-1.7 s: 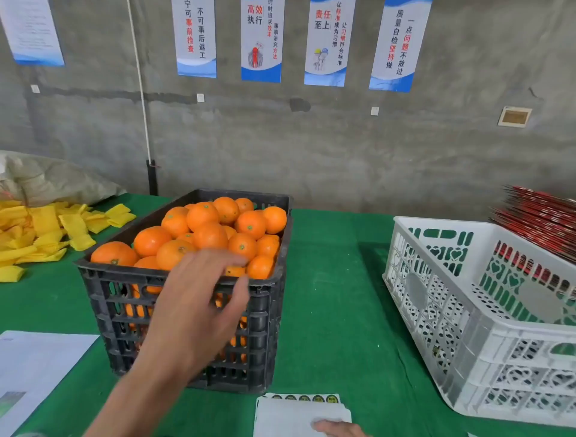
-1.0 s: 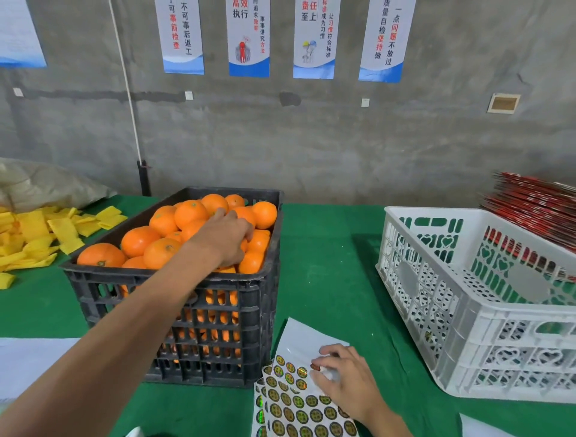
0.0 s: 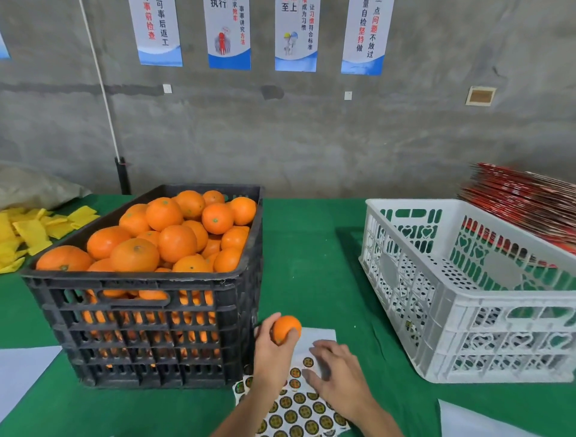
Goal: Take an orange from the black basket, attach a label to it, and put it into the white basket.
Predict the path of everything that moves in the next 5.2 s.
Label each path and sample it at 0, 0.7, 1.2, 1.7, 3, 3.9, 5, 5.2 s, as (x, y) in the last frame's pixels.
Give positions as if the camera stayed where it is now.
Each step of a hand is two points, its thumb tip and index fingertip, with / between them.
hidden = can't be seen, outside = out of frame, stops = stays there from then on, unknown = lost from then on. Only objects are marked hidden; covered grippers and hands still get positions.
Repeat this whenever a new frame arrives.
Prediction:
white plastic basket: (468, 284) (468, 284) (468, 284) (468, 284) (455, 283) (378, 274) stops
orange: (286, 330) (286, 334) (292, 309) (344, 259) (315, 267) stops
round gold label: hidden hidden (304, 302) hidden hidden (338, 256) hidden hidden
left hand: (296, 330)/(283, 313) (295, 333)/(282, 316) (296, 311)/(287, 293) (334, 250)/(339, 240) (376, 258)/(391, 247) (286, 362)/(285, 340) (264, 380)/(266, 339) (262, 382)/(264, 339)
right hand: (302, 369)/(307, 348) (301, 361)/(300, 356) (304, 308)/(303, 300) (339, 260)/(349, 243) (384, 240)/(383, 239) (277, 340)/(272, 327) (270, 365)/(266, 359) (266, 390)/(269, 385)

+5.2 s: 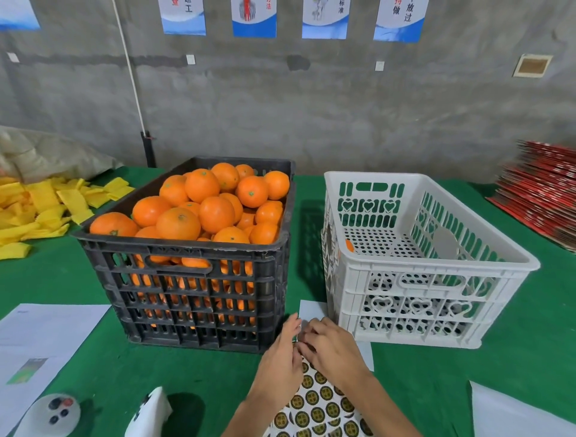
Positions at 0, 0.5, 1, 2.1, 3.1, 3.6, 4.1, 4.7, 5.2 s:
orange: (217, 214) (217, 214) (217, 214) (217, 214) (218, 214) (222, 209) (294, 174) (366, 250) (366, 250)
round gold label: hidden hidden (305, 342) (306, 341) (223, 204) (226, 197) hidden hidden hidden
left hand: (293, 351)/(295, 311) (299, 333)/(296, 316) (298, 339)/(295, 313) (298, 337)/(296, 314) (196, 193)/(197, 185) (231, 218)/(212, 202) (296, 193)/(287, 156) (258, 206)/(260, 178) (255, 212)/(265, 177)
right hand: (297, 358)/(300, 354) (310, 324)/(307, 319) (308, 336)/(301, 333) (311, 347)/(304, 341) (236, 186)/(220, 202) (221, 201)/(232, 183) (288, 164)/(295, 150) (330, 240)/(313, 228) (306, 345)/(314, 354)

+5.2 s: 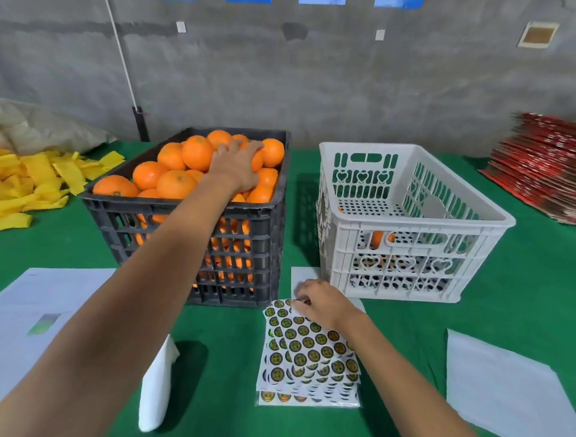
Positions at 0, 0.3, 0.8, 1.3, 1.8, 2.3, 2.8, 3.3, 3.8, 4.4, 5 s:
orange: (253, 159) (252, 159) (252, 157) (254, 154) (265, 153) (330, 153) hidden hidden hidden hidden hidden
orange: (266, 178) (266, 178) (266, 178) (266, 178) (268, 176) (271, 174) (267, 176) (262, 164) stops
round gold label: hidden hidden (295, 296) (294, 210) hidden hidden hidden hidden hidden hidden hidden
left hand: (250, 177)/(260, 143) (250, 172)/(257, 141) (251, 170)/(258, 138) (264, 163)/(247, 129) (276, 152)/(258, 121) (277, 162)/(274, 131) (273, 180)/(267, 159) (273, 177)/(254, 151) stops
right hand: (299, 299)/(307, 308) (293, 307)/(293, 298) (296, 297)/(294, 300) (300, 210)/(293, 219) (278, 126)/(276, 132) (323, 148)/(344, 129) (335, 197)/(323, 183) (310, 287)/(308, 293) (306, 305)/(310, 299) (308, 308)/(311, 302) (314, 309)/(313, 302)

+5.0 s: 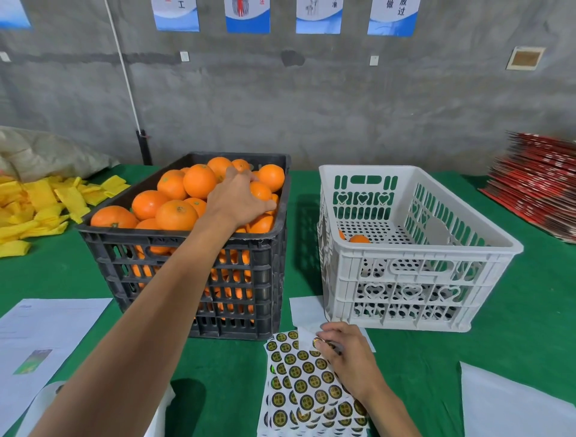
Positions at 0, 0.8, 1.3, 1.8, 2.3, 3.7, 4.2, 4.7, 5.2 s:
orange: (259, 193) (259, 192) (262, 178) (280, 173) (362, 203) hidden hidden hidden hidden
orange: (199, 181) (199, 181) (199, 181) (199, 181) (197, 175) (301, 325) (299, 326) (298, 304) (369, 198)
round gold label: (319, 341) (301, 256) (285, 183) (284, 173) hidden hidden hidden hidden hidden
left hand: (275, 202)/(256, 178) (275, 201)/(257, 178) (278, 185)/(261, 162) (287, 184)/(281, 154) (221, 189)/(210, 164) (305, 326)/(295, 302) (302, 326)/(295, 304) (300, 303)/(291, 283) (335, 195)/(335, 174)
right hand: (318, 342)/(317, 334) (322, 331)/(320, 334) (287, 183)/(284, 183) (280, 170)/(295, 149) (349, 204)/(361, 186) (312, 337)/(311, 335) (320, 328)/(312, 331) (305, 321)/(303, 288) (360, 235)/(367, 195)

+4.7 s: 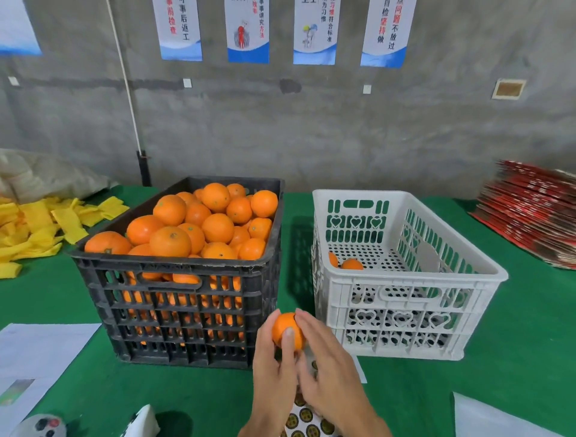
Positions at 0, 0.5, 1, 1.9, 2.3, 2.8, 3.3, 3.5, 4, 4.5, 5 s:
orange: (288, 332) (357, 226) hidden hidden hidden hidden hidden hidden hidden hidden hidden
orange: (264, 203) (264, 203) (269, 201) (307, 332) (295, 356) (294, 355) (294, 355) (295, 355) (297, 353) (297, 355) (295, 347)
round gold label: hidden hidden hidden hidden (316, 367) (316, 367) (317, 367) (316, 367) (316, 367) (316, 366) (315, 336)
left hand: (290, 331)/(282, 310) (324, 224)/(324, 203) (267, 213)/(277, 190) (315, 352)/(315, 317) (307, 367)/(295, 337) (304, 365)/(291, 335) (304, 365)/(292, 335) (304, 365)/(292, 335) (308, 364)/(296, 332) (307, 363)/(294, 335) (303, 353)/(290, 327)
right hand: (295, 349)/(293, 315) (349, 262)/(355, 223) (323, 266)/(314, 243) (322, 337)/(317, 316) (311, 364)/(317, 362) (310, 374)/(314, 367) (316, 370)/(319, 361) (317, 366)/(317, 367) (309, 382)/(312, 368) (313, 372)/(316, 381) (322, 332)/(317, 340)

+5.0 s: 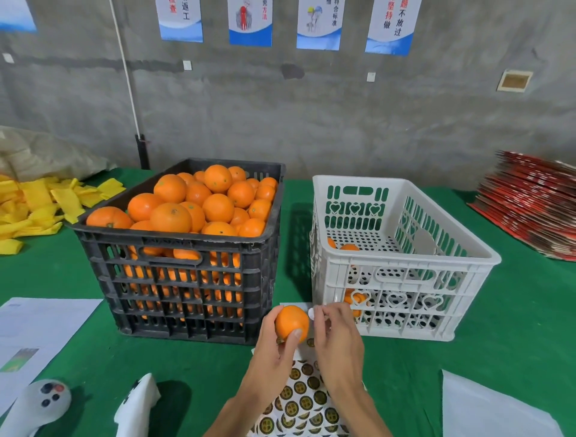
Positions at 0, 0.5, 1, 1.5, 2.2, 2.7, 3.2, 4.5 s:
orange: (292, 323) (314, 232) (341, 233) hidden hidden hidden hidden hidden
orange: (170, 219) (170, 219) (165, 219) (242, 204) (288, 333) (287, 332) (286, 333) (286, 343)
left hand: (299, 329)/(287, 304) (323, 231)/(313, 205) (221, 196)/(217, 188) (256, 208)/(248, 181) (290, 328)/(285, 312) (289, 327)/(285, 311) (288, 327)/(286, 313) (289, 313)/(293, 329)
right hand: (318, 310)/(313, 317) (313, 253)/(318, 209) (336, 228)/(335, 212) (282, 232)/(277, 219) (301, 346)/(311, 341) (305, 334)/(311, 335) (303, 334)/(313, 338) (323, 336)/(318, 335)

